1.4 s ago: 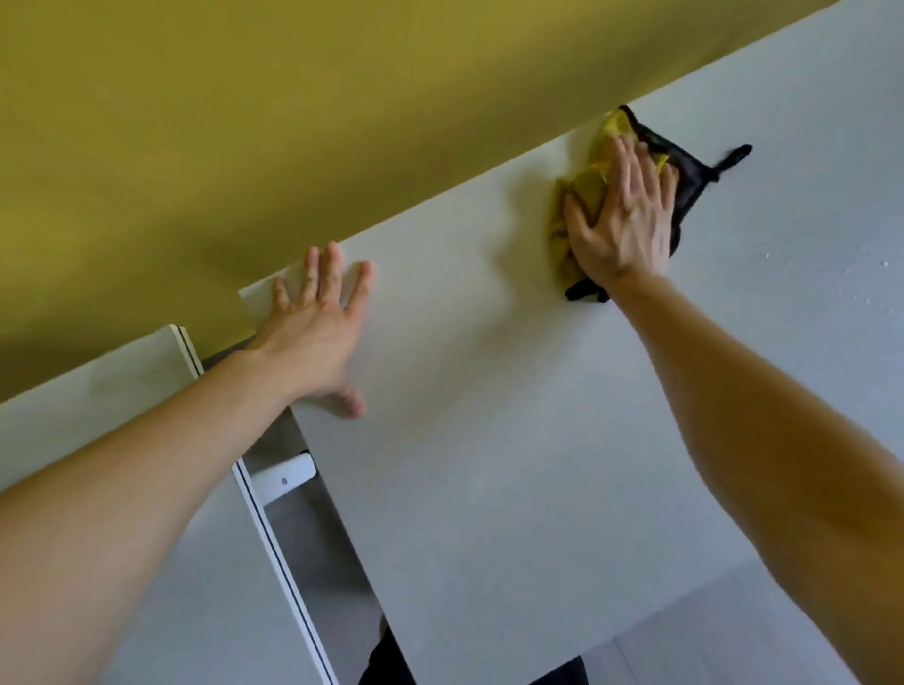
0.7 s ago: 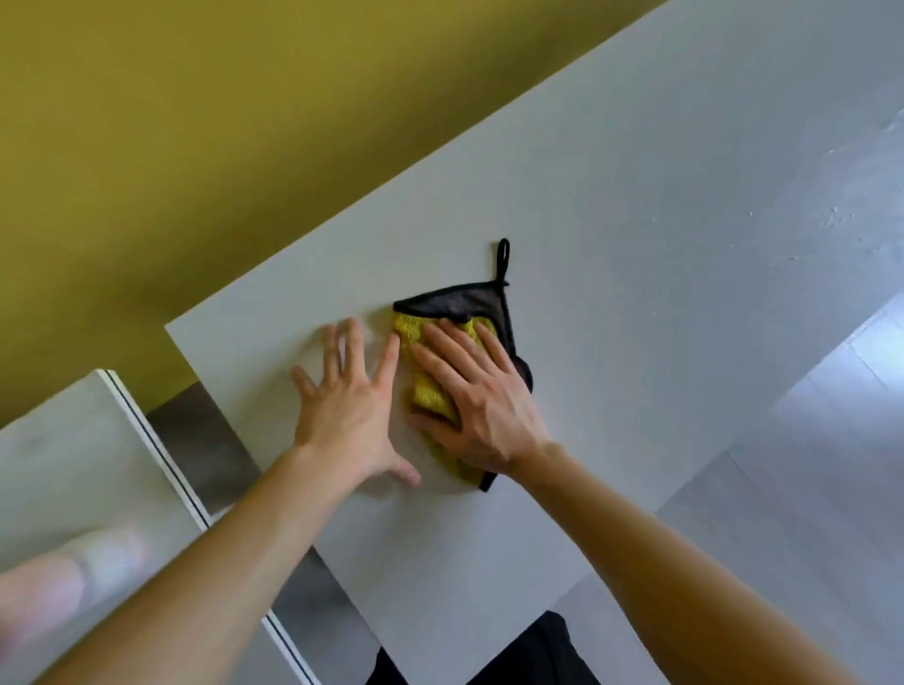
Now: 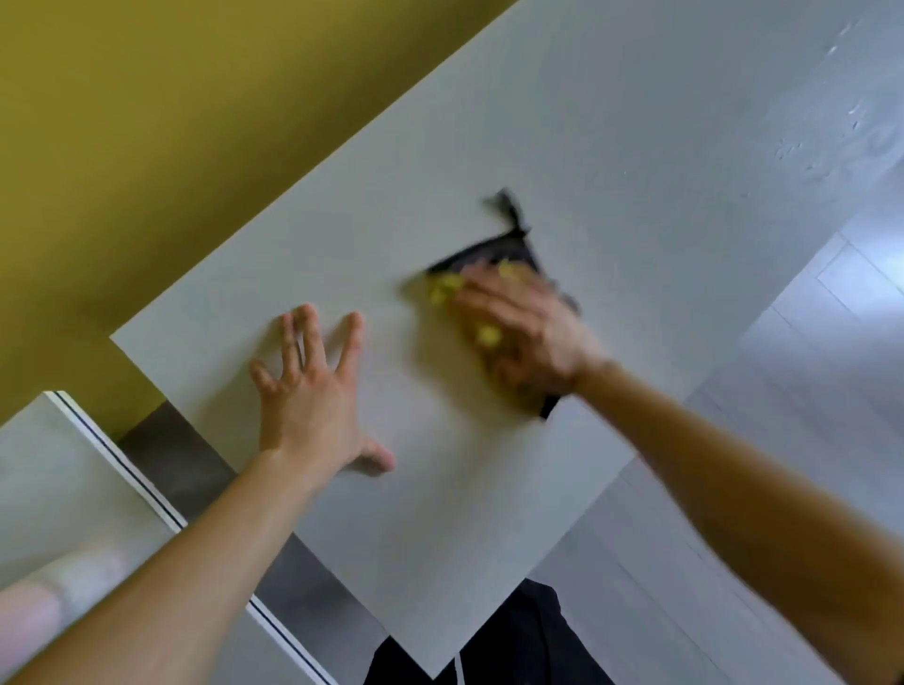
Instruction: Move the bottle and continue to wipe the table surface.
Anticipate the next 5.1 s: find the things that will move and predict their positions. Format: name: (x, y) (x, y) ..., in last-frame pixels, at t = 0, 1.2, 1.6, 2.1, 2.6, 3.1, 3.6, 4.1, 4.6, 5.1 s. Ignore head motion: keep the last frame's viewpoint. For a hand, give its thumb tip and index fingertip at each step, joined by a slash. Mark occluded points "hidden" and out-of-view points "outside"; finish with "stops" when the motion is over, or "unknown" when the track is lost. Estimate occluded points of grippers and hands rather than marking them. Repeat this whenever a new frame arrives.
yellow and black cleaning cloth: (497, 308) (586, 305) (547, 403) (562, 398) (652, 302) (654, 164) (635, 34) outside outside (550, 13)
left hand: (408, 458)/(352, 298) (389, 451)/(373, 366) (554, 513)/(439, 402) (550, 511)/(438, 396) (537, 503)/(446, 398) (518, 341)/(448, 241) (508, 272)/(420, 159) (505, 267)/(424, 144) stops
right hand: (479, 327)/(459, 281) (566, 343)/(544, 293) (550, 476)/(508, 420) (547, 461)/(521, 403) (601, 348)/(600, 290) (613, 189)/(620, 142) (599, 64)/(600, 17) (574, 6)/outside outside (525, 27)/outside

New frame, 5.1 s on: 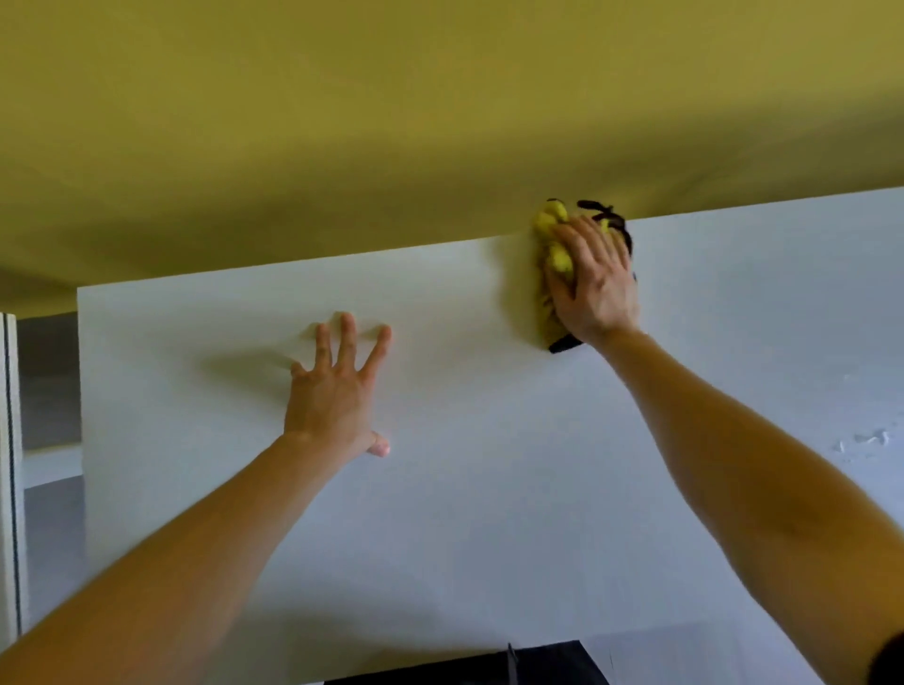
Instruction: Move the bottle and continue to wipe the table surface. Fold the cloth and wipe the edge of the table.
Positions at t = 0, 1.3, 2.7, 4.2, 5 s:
yellow and black cleaning cloth: (582, 266) (485, 307) (584, 413) (593, 422) (599, 351)
left hand: (398, 446)/(388, 316) (383, 455)/(374, 330) (591, 335)/(546, 362) (549, 402)/(563, 367) (534, 480)/(502, 341)
right hand: (552, 265)/(561, 223) (483, 409)/(510, 381) (663, 424)/(678, 358) (596, 422)/(600, 380) (561, 368)/(573, 317)

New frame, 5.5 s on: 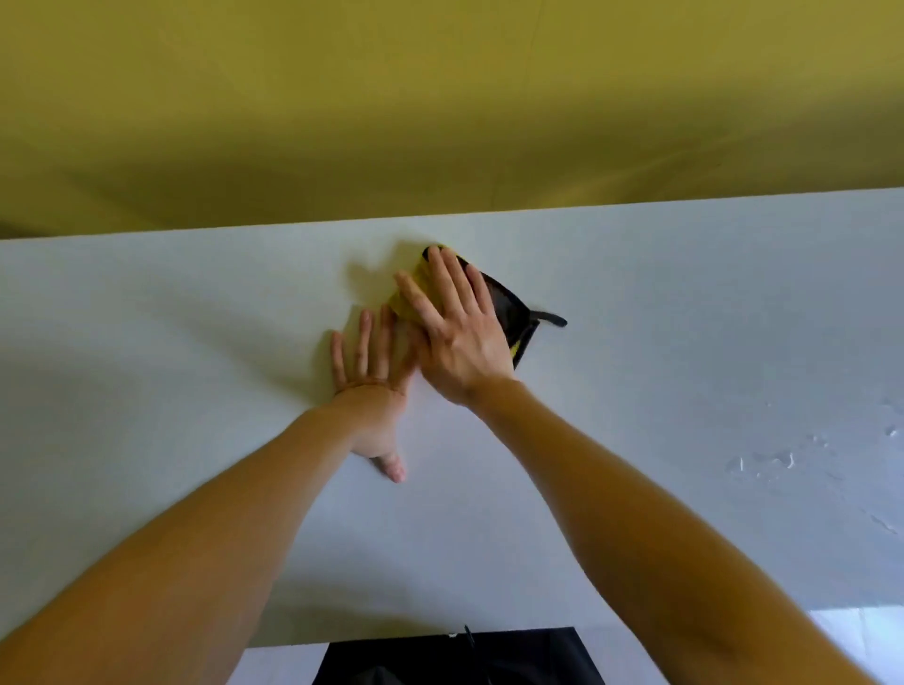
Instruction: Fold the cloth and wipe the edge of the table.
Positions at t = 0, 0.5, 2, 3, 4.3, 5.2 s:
yellow and black cleaning cloth: (466, 308) (491, 322) (486, 423) (475, 530) (713, 526) (681, 427)
left hand: (408, 478)/(401, 321) (407, 480)/(406, 320) (413, 486)/(421, 336) (427, 572)/(431, 429) (544, 542)/(546, 415) (597, 500)/(595, 363)
right hand: (415, 318)/(417, 269) (447, 326)/(439, 279) (455, 435)/(451, 377) (435, 539)/(447, 478) (674, 511)/(698, 455) (642, 444)/(639, 389)

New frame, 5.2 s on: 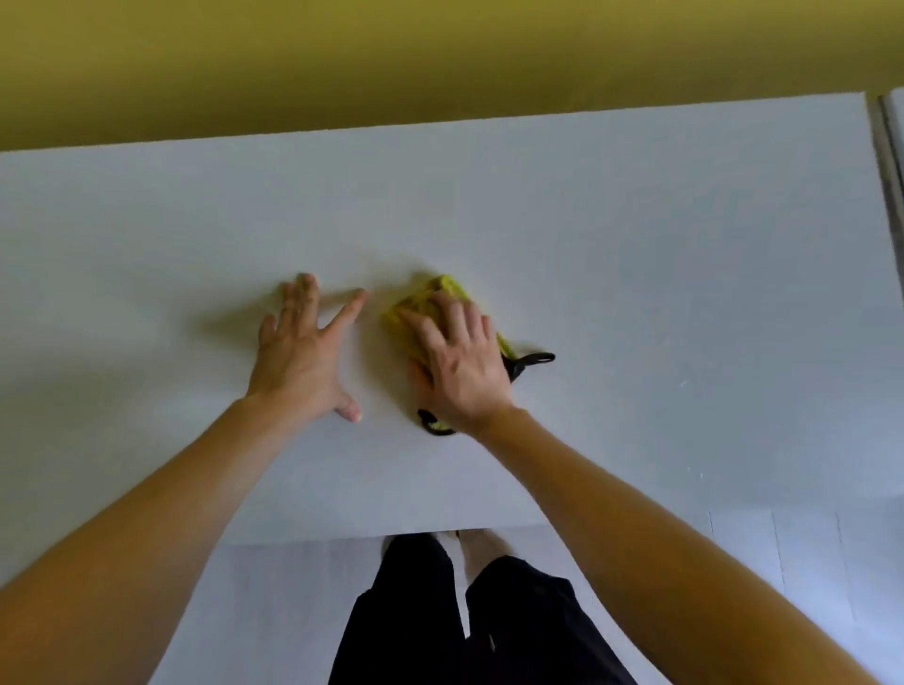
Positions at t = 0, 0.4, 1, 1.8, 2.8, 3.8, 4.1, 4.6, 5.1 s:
yellow and black cleaning cloth: (452, 343) (538, 225) (413, 187) (608, 147) (625, 174) (567, 216) (688, 180) (670, 201) (614, 267)
left hand: (371, 419)/(360, 279) (367, 344)/(341, 218) (367, 341)/(351, 197) (374, 336)/(359, 184) (541, 379)/(498, 228) stops
right hand: (411, 360)/(407, 306) (510, 213)/(543, 183) (379, 198)/(393, 155) (586, 134)/(603, 97) (596, 169)/(597, 132) (542, 236)/(522, 197) (665, 169)/(676, 135) (628, 218)/(650, 162) (587, 279)/(577, 238)

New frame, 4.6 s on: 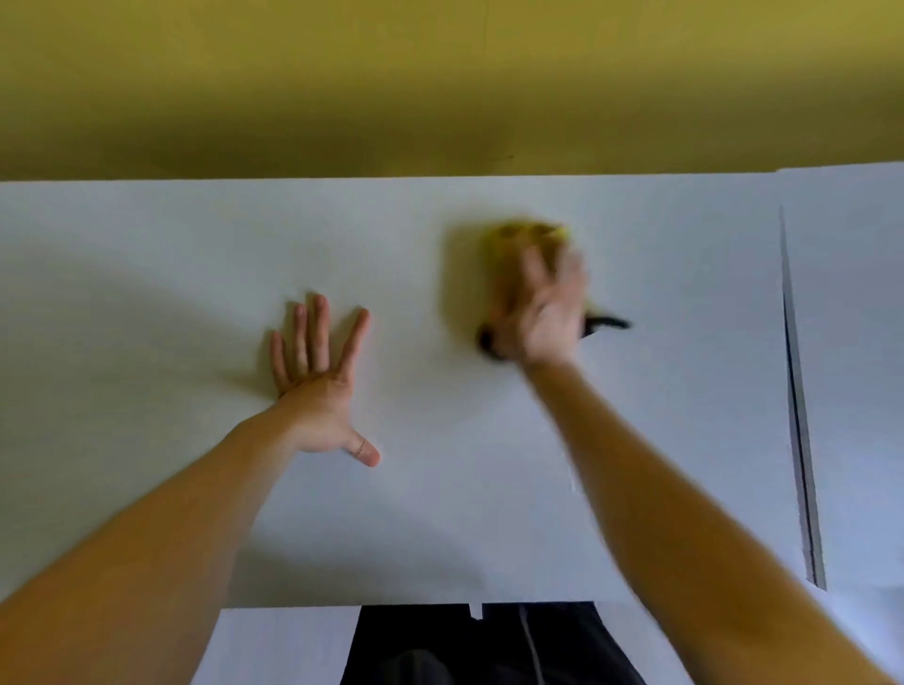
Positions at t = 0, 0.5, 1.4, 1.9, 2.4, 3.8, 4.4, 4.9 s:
yellow and black cleaning cloth: (534, 282) (468, 354) (534, 345) (525, 399) (424, 471) (450, 581) (621, 499) (689, 404)
left hand: (385, 475)/(356, 311) (385, 476)/(353, 312) (386, 470)/(356, 310) (382, 445)/(348, 342) (322, 461)/(321, 416) (344, 461)/(355, 435) (465, 408)/(469, 382) (499, 356)/(500, 328)
right hand: (493, 297)/(514, 241) (439, 367)/(429, 323) (498, 343)/(512, 296) (490, 380)/(513, 347) (391, 474)/(391, 433) (411, 592)/(411, 547) (592, 496)/(603, 453) (653, 397)/(660, 358)

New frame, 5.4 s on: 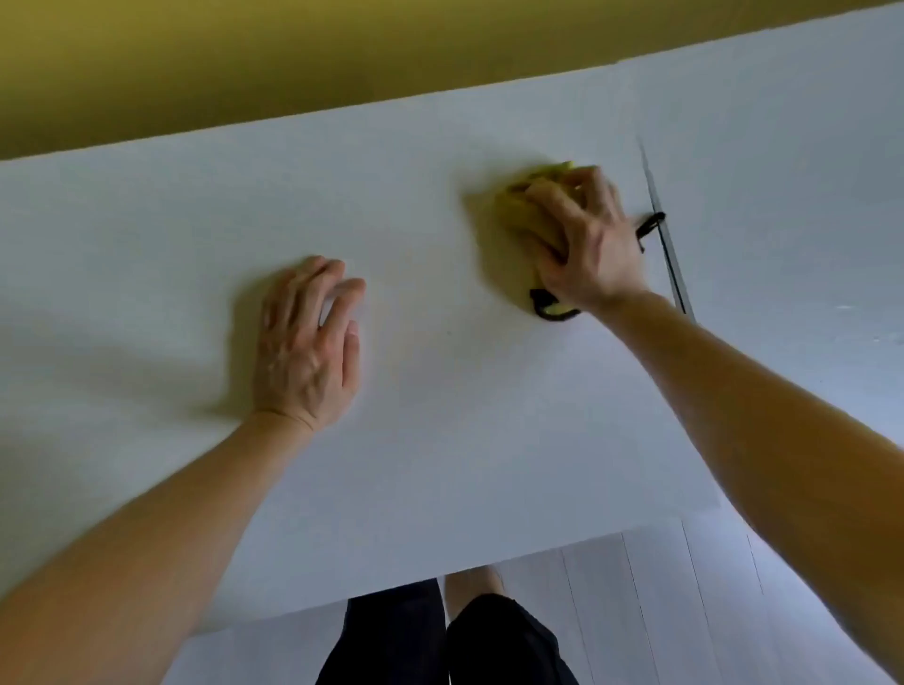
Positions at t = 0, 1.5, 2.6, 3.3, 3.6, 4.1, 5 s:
yellow and black cleaning cloth: (565, 233) (465, 194) (379, 164) (626, 248) (594, 217) (594, 226) (531, 164)
long white table: (127, 374) (127, 374) (127, 374) (202, 342) (190, 338) (172, 343) (169, 334)
left hand: (345, 313)/(350, 278) (318, 244)/(297, 209) (315, 240)/(294, 205) (511, 230)/(504, 167) (503, 234)/(493, 173) (470, 233)/(454, 169) (457, 236)/(441, 177)
right hand: (519, 227)/(516, 188) (437, 185)/(445, 142) (343, 163)/(334, 124) (598, 249)/(599, 203) (570, 221)/(567, 169) (566, 232)/(566, 178) (497, 164)/(500, 116)

